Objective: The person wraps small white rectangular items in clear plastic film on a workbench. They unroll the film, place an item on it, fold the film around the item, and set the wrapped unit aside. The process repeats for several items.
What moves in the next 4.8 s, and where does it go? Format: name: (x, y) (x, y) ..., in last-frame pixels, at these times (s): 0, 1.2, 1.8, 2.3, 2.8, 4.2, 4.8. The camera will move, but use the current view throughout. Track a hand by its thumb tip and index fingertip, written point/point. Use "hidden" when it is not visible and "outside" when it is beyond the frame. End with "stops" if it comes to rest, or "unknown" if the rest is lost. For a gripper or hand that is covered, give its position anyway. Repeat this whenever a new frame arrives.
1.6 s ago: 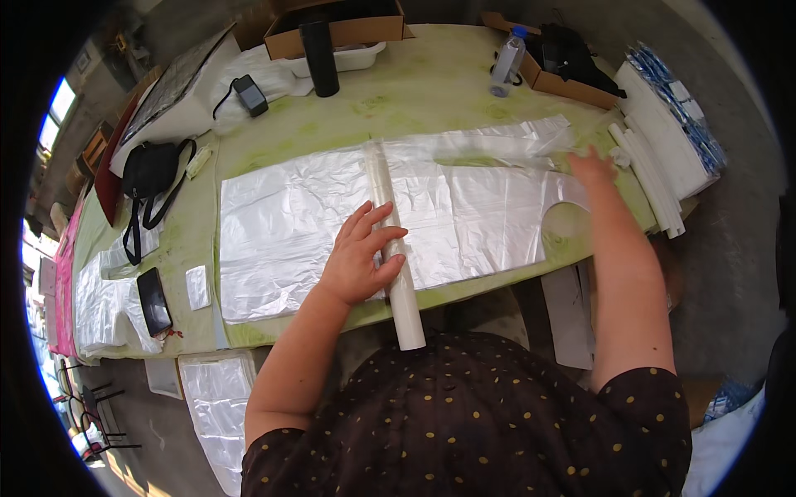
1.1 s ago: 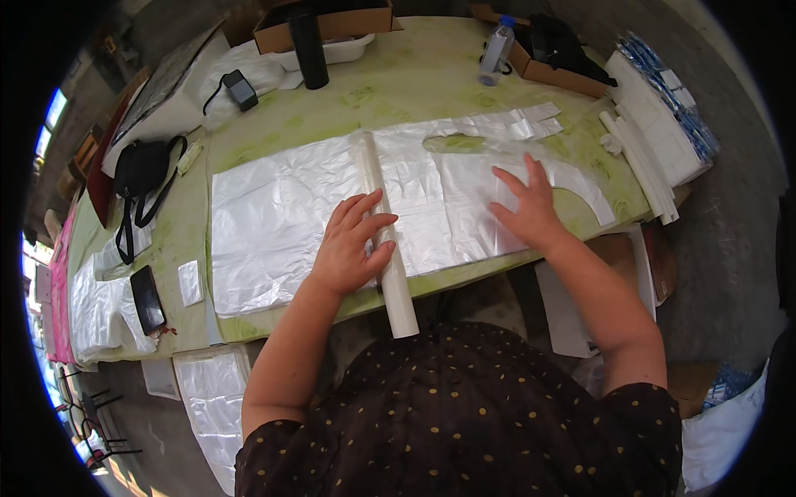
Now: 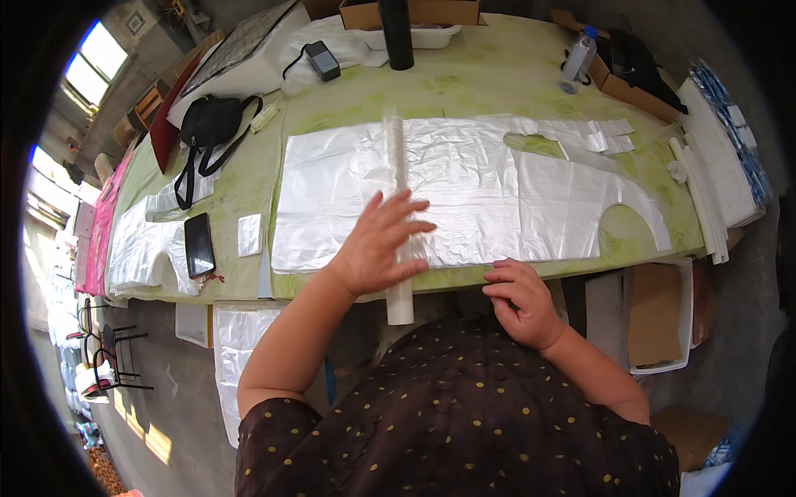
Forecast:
white plastic rolling tube: (397, 221) (339, 192) (453, 215) (459, 238) (451, 234) (526, 295) (531, 274)
thin white plastic apron: (367, 193) (340, 167) (438, 184) (443, 206) (432, 201) (442, 214) (451, 229)
left hand: (423, 262)/(427, 235) (339, 203)/(316, 162) (477, 216)/(473, 187) (474, 221)/(470, 219) (486, 233)/(470, 234) (393, 161)/(386, 160) (463, 292)/(472, 240)
right hand: (497, 298)/(489, 290) (487, 312)/(483, 292) (481, 315)/(484, 251) (485, 323)/(494, 259) (489, 331)/(481, 270) (593, 398)/(594, 373) (592, 339)/(596, 312)

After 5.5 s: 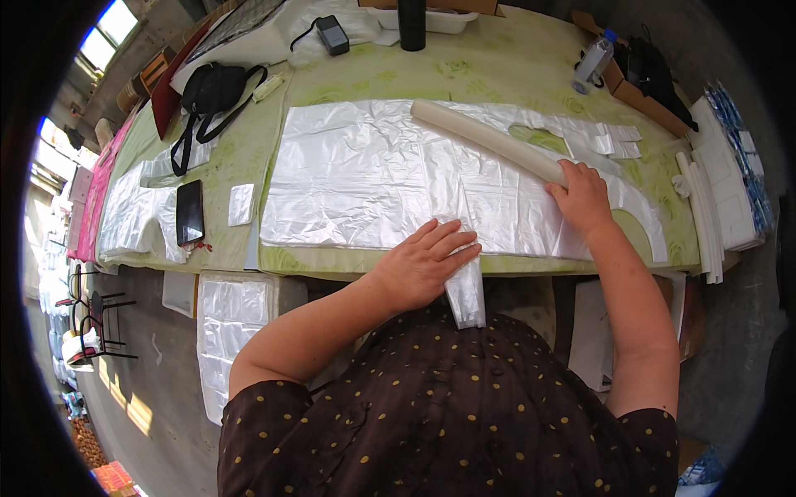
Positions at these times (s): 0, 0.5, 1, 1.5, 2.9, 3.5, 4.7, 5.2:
thin white plastic apron: (455, 234) (455, 236) (456, 208) (457, 192) (470, 258) (477, 224) (429, 267) (433, 281)
left hand: (442, 275)/(476, 247) (442, 274)/(471, 237) (440, 245)/(428, 190) (456, 240)/(453, 191) (441, 268)/(467, 243) (453, 230)/(448, 223) (392, 268)/(447, 271) (389, 250)/(448, 259)
right hand: (552, 189)/(561, 164) (483, 274)/(472, 240) (467, 227)/(469, 229) (464, 207)/(468, 211) (494, 278)/(486, 260) (484, 248)/(498, 246) (482, 290)/(484, 288) (518, 328)/(513, 323)

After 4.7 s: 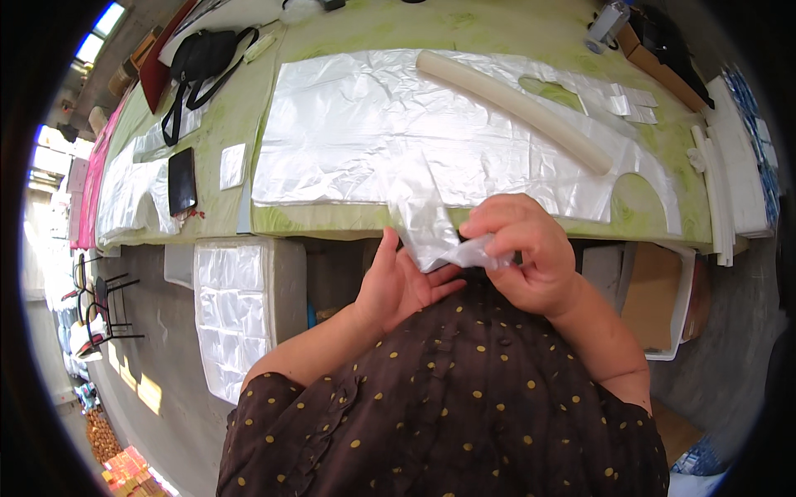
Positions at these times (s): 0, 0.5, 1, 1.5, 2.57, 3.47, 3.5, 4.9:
thin white plastic apron: (432, 224) (436, 239) (446, 185) (456, 196) (451, 192) (452, 203) (452, 203) (456, 227)
left hand: (391, 225)/(451, 229) (387, 205)/(452, 216) (359, 188)/(336, 134) (387, 160)/(387, 152) (424, 189)/(425, 162) (447, 179)/(433, 121) (451, 200)/(442, 140) (443, 227)/(465, 192)
right hand: (490, 249)/(493, 248) (529, 293)/(524, 289) (528, 252)/(522, 235) (510, 243)/(525, 218) (503, 256)/(510, 242) (474, 274)/(473, 277) (473, 273)/(473, 276) (492, 246)/(486, 216)

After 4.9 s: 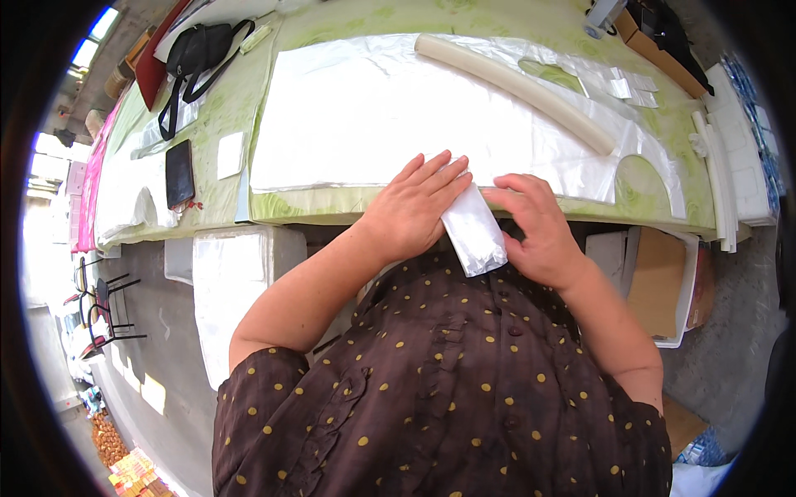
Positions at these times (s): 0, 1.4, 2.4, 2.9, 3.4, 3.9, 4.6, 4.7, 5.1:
thin white plastic apron: (460, 209) (431, 155) (417, 149) (425, 154) (425, 156) (423, 146) (436, 146) (435, 145) (432, 155)
left hand: (446, 209)/(469, 173) (450, 210)/(438, 153) (412, 173)/(399, 166) (414, 172)/(404, 168) (405, 172)/(400, 166) (402, 162)/(397, 163) (440, 167)/(437, 126) (433, 167)/(433, 125) (419, 232)/(427, 221)
right hand: (497, 228)/(491, 195) (463, 180)/(467, 157) (441, 160)/(453, 162) (442, 170)/(450, 153) (449, 172)/(455, 166) (449, 160)/(457, 164) (449, 151)/(450, 126) (448, 152)/(446, 118) (450, 172)/(445, 137)

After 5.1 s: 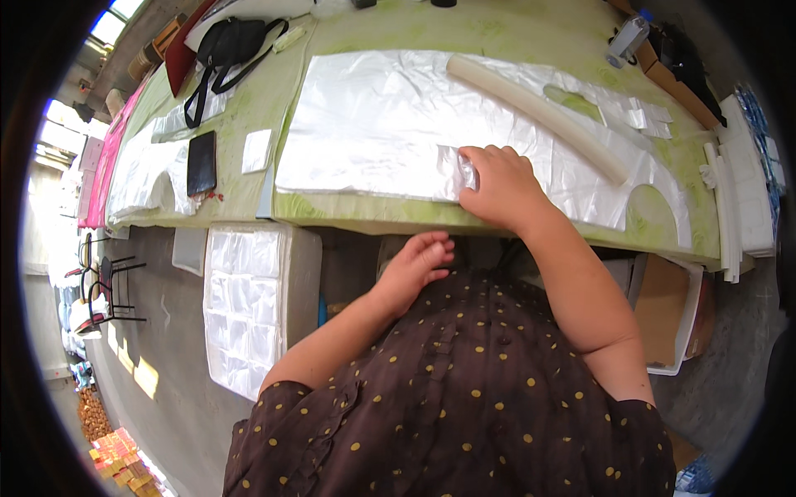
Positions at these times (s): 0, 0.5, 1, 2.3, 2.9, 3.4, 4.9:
white plastic rolling tube: (542, 112) (542, 112) (542, 112) (537, 113) (530, 169) (529, 172) (519, 171)
thin white plastic apron: (456, 173) (454, 270) (437, 259) (253, 150) stops
left hand: (436, 245)/(444, 236) (436, 238)/(437, 236) (423, 249)/(421, 242) (254, 145)/(230, 129) (541, 213)/(555, 179) (578, 204)/(582, 179) (438, 66)/(432, 59)
right hand: (470, 190)/(467, 156) (467, 249)/(466, 230) (468, 241)/(468, 231) (603, 174)/(607, 146) (526, 261)/(553, 218) (547, 240)/(542, 214) (639, 173)/(653, 160)

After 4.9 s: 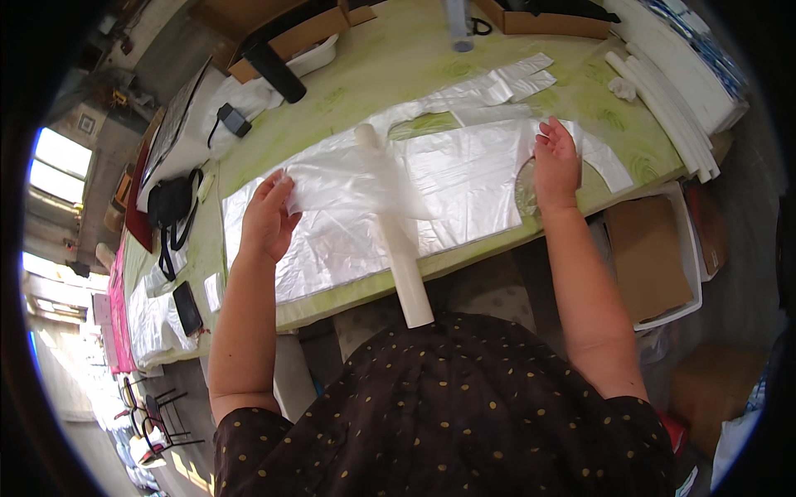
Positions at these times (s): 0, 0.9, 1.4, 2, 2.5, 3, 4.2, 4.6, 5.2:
white plastic rolling tube: (396, 230) (396, 230) (396, 230) (396, 230) (386, 226) (376, 230) (344, 248) (333, 258) (291, 267)
thin white plastic apron: (367, 193) (338, 217) (338, 217) (339, 213) (335, 217) (329, 217) (313, 221) (310, 225) (282, 230)
left hand: (287, 179)/(287, 171) (298, 275)/(314, 267) (309, 300)/(318, 292) (362, 209)/(355, 189) (374, 232)/(361, 197) (375, 226)/(374, 181) (361, 245)/(350, 218) (298, 274)/(301, 266) (277, 265)/(279, 261)
right hand: (536, 141)/(545, 118) (527, 142)/(523, 133) (528, 144)/(524, 135) (526, 148)/(522, 139) (404, 270)/(391, 256) (394, 279)/(382, 265) (317, 289)/(295, 267) (351, 318)/(336, 308) (342, 339)/(335, 335)

